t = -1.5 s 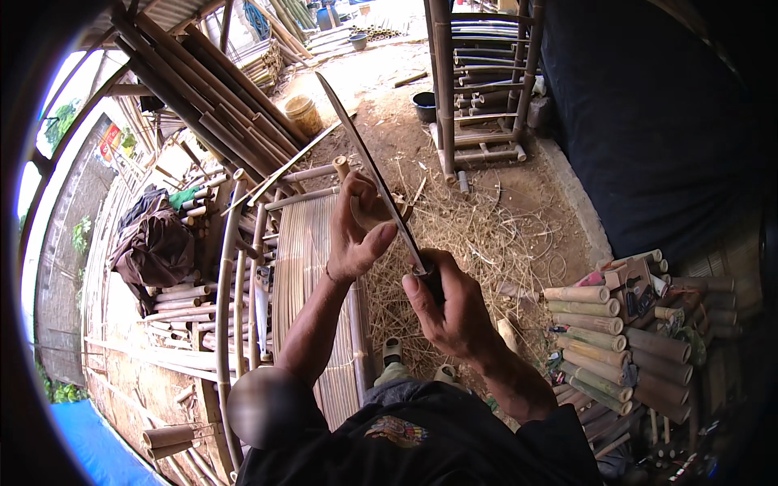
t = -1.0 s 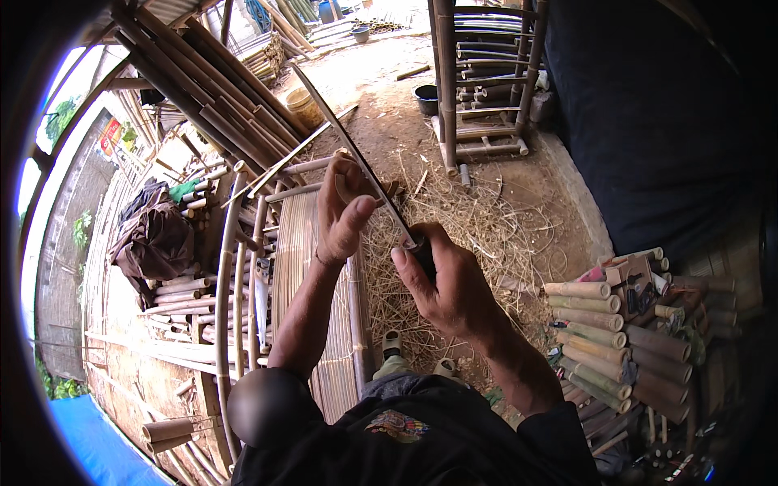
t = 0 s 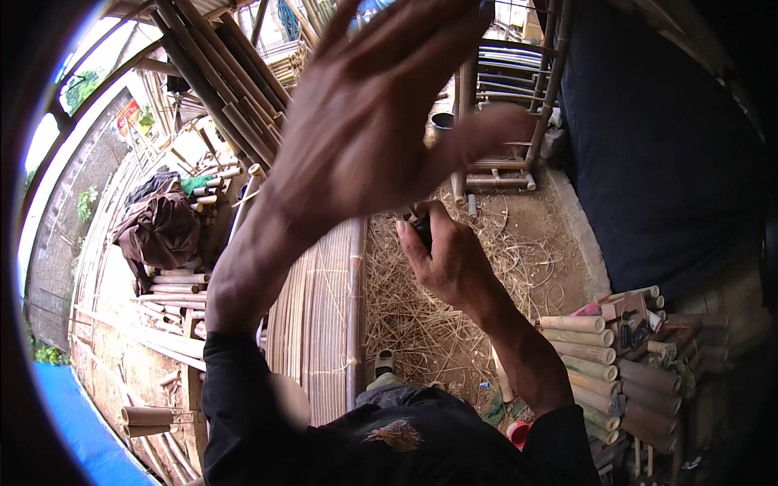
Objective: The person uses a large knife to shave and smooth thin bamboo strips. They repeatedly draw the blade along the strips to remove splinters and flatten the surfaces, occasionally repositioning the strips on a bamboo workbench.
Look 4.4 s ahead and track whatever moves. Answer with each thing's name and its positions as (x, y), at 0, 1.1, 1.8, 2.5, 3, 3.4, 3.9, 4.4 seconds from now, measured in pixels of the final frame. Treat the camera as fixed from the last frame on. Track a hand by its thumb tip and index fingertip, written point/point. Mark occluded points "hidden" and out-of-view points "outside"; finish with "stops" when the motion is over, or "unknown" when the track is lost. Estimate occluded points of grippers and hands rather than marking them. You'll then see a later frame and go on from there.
large knife with dark handle: (419, 222) (417, 167) (458, 207) (416, 219) (419, 215) (456, 174) (470, 165) (448, 234)
long brown split bamboo pole: hidden (404, 191) (426, 220) (443, 241) (445, 235) (451, 203) (449, 186) (447, 229)
left hand: (495, 118)/(476, 33) (388, 188)/(390, 179) (412, 234)/(411, 220) (423, 260)/(432, 247) (425, 256)/(433, 240) (451, 157)/(464, 135) (524, 81)/(521, 58) (500, 162)/(501, 136)
right hand: (406, 221)/(424, 214) (426, 232)/(440, 234) (450, 288)/(462, 277) (424, 304)/(444, 291) (429, 298)/(450, 293) (454, 240)/(466, 242) (458, 220)/(467, 224) (444, 255)/(452, 262)

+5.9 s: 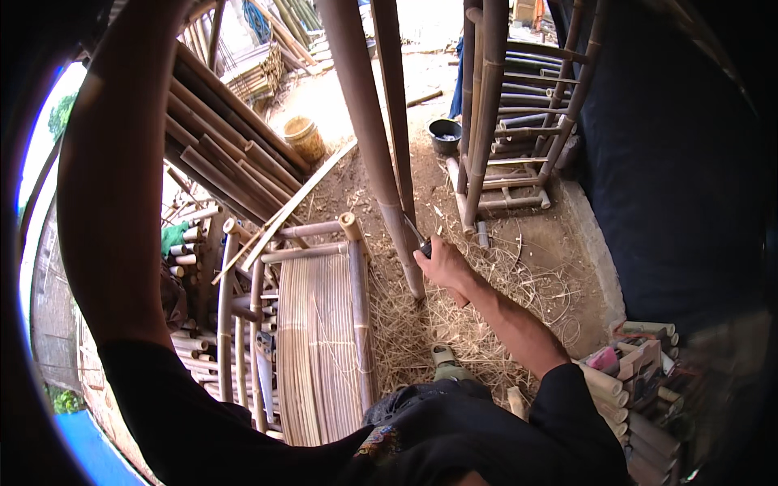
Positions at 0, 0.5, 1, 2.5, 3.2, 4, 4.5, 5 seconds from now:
large knife with dark handle: (416, 234) (401, 214) (392, 254) (398, 298) (403, 303) (439, 305) (410, 116) (497, 130)
long brown split bamboo pole: (368, 134) (376, 115) (362, 151) (354, 248) (344, 259) (366, 231) (364, 95) (462, 141)
thin bamboo strip: hidden hidden hidden hidden hidden hidden (290, 153) (209, 177)
right hand: (413, 249)/(429, 247) (404, 225)/(413, 225) (383, 267)/(390, 276) (388, 303)/(391, 310) (412, 312)/(417, 312) (434, 322)/(437, 325) (401, 181)/(396, 157) (457, 175)/(462, 170)

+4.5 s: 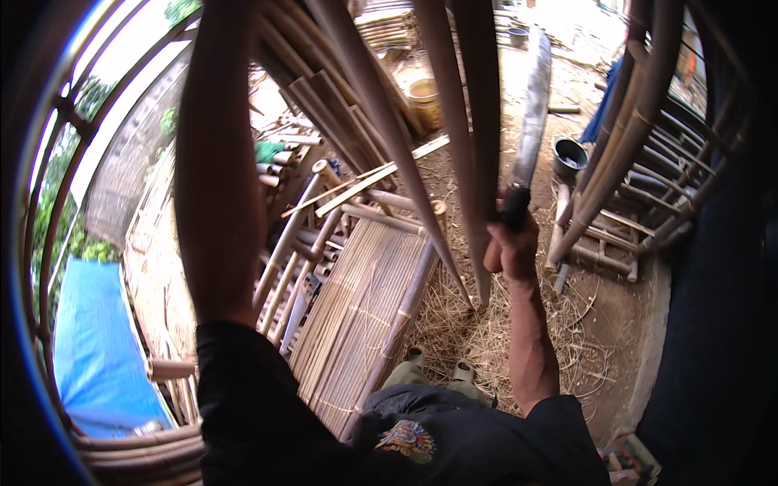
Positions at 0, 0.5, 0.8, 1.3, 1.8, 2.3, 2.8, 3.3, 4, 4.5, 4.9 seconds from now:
large knife with dark handle: (528, 152) (616, 212) (574, 211) (474, 164) (495, 318) (496, 403) (531, 417) (539, 345) (491, 371) (476, 372) (471, 387)
long brown split bamboo pole: (468, 122) (576, 203) (547, 190) (439, 116) (378, 186) (495, 399) (517, 474) (516, 466) (545, 289) (541, 296) (534, 334)
thin bamboo strip: (389, 134) (294, 133) (322, 172) (415, 157) (415, 157) (415, 157) hidden hidden hidden hidden hidden
thin bamboo strip: hidden hidden hidden hidden hidden hidden hidden hidden (515, 295) (520, 314) (509, 326)
right hand: (489, 224)/(495, 193) (553, 240)/(561, 233) (509, 237)/(522, 231) (433, 218)/(443, 203) (443, 372)/(483, 348) (451, 458)/(481, 440) (498, 450)/(519, 427) (519, 361)/(519, 359) (468, 398)/(491, 401) (451, 387)/(461, 393) (457, 399)/(461, 407)

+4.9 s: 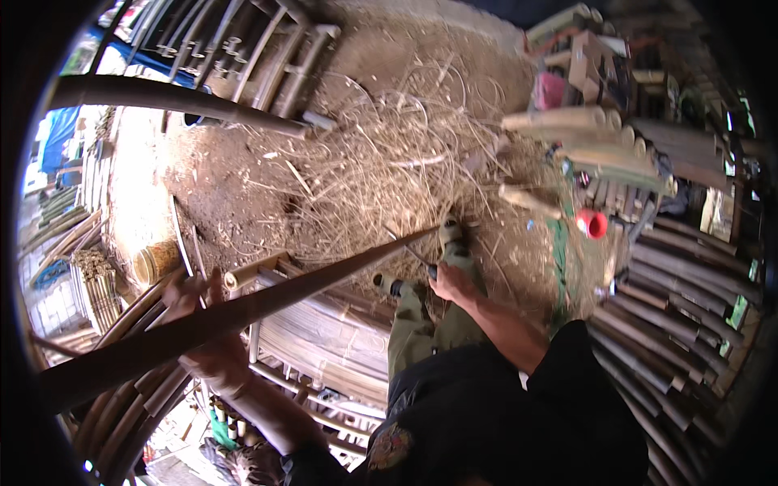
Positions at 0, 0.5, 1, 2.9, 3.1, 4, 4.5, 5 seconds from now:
large knife with dark handle: (418, 258) (394, 253) (445, 250) (134, 413) (220, 405) outside outside outside
long brown split bamboo pole: (249, 310) (315, 261) (339, 255) hidden hidden outside outside outside
thin bamboo strip: (265, 313) (310, 278) (340, 256) (212, 444) stops
left hand: (189, 349)/(175, 291) (275, 276)/(279, 280) (227, 297)/(235, 283) unknown
right hand: (431, 277)/(443, 269) (416, 279)/(423, 266) (457, 268)/(466, 267) (200, 447)/(171, 406) (313, 438)/(279, 400) outside outside outside

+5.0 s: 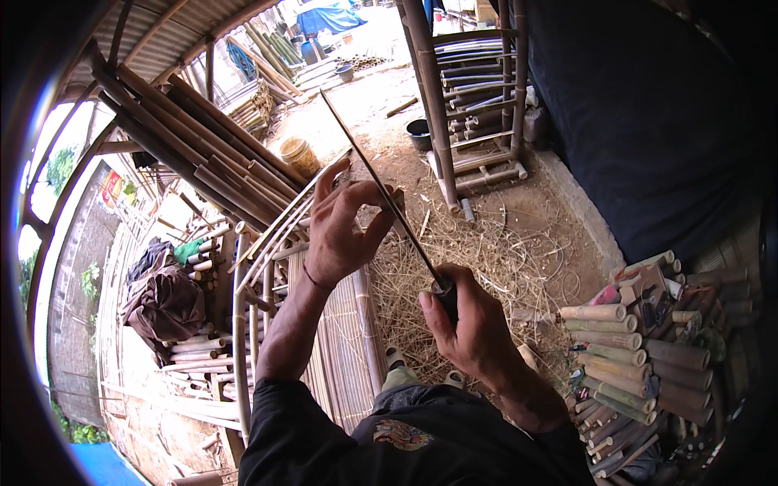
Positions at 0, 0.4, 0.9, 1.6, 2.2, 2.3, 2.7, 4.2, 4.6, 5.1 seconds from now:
large knife with dark handle: (399, 216) (439, 163) (431, 172) (394, 201) (393, 127) (410, 151) (419, 158) (438, 245) (440, 258) (437, 258)
long brown split bamboo pole: (394, 200) (413, 163) (401, 160) (369, 138) (378, 133) (398, 138) (407, 140) (414, 161) (413, 172) (411, 172)
thin bamboo strip: hidden hidden hidden (369, 167) (385, 144) (388, 140) (401, 123) (407, 174) (392, 181) (381, 181)
left hand: (395, 208)/(383, 187) (447, 66)/(408, 23) (478, 100)/(465, 85) (375, 77)/(348, 47) (367, 19)/(370, 22) (392, 55)/(392, 54) (409, 63)/(405, 65) (420, 179)/(418, 181) (416, 176)/(413, 179) (414, 174)/(410, 177)
right hand: (424, 299)/(439, 276) (435, 215)/(452, 213) (429, 208)/(445, 209) (393, 212)/(407, 216) (386, 154)/(403, 151) (403, 170)/(420, 170) (414, 179)/(431, 182) (439, 251)/(448, 254) (439, 266)/(447, 272) (434, 267)/(443, 273)

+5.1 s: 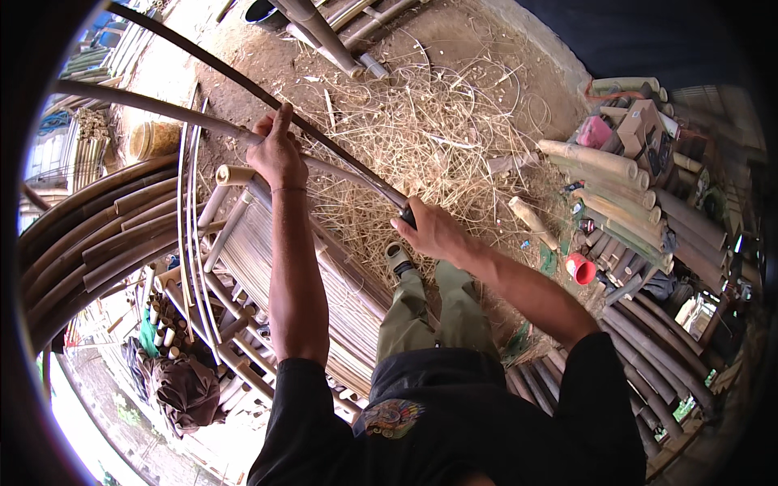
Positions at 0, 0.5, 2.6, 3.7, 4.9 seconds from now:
large knife with dark handle: (396, 203) (422, 221) (446, 107) outside (672, 458)
long brown split bamboo pole: (277, 107) (304, 125) hidden outside (653, 475)
thin bamboo strip: (243, 135) (279, 137) (151, 395) (151, 395) hidden
left hand: (285, 108)/(282, 115) (333, 142)/(330, 142) unknown
right hand: (401, 222)/(416, 218) (429, 243)/(442, 236) (414, 306)/(369, 204) outside (643, 448)/(651, 423)

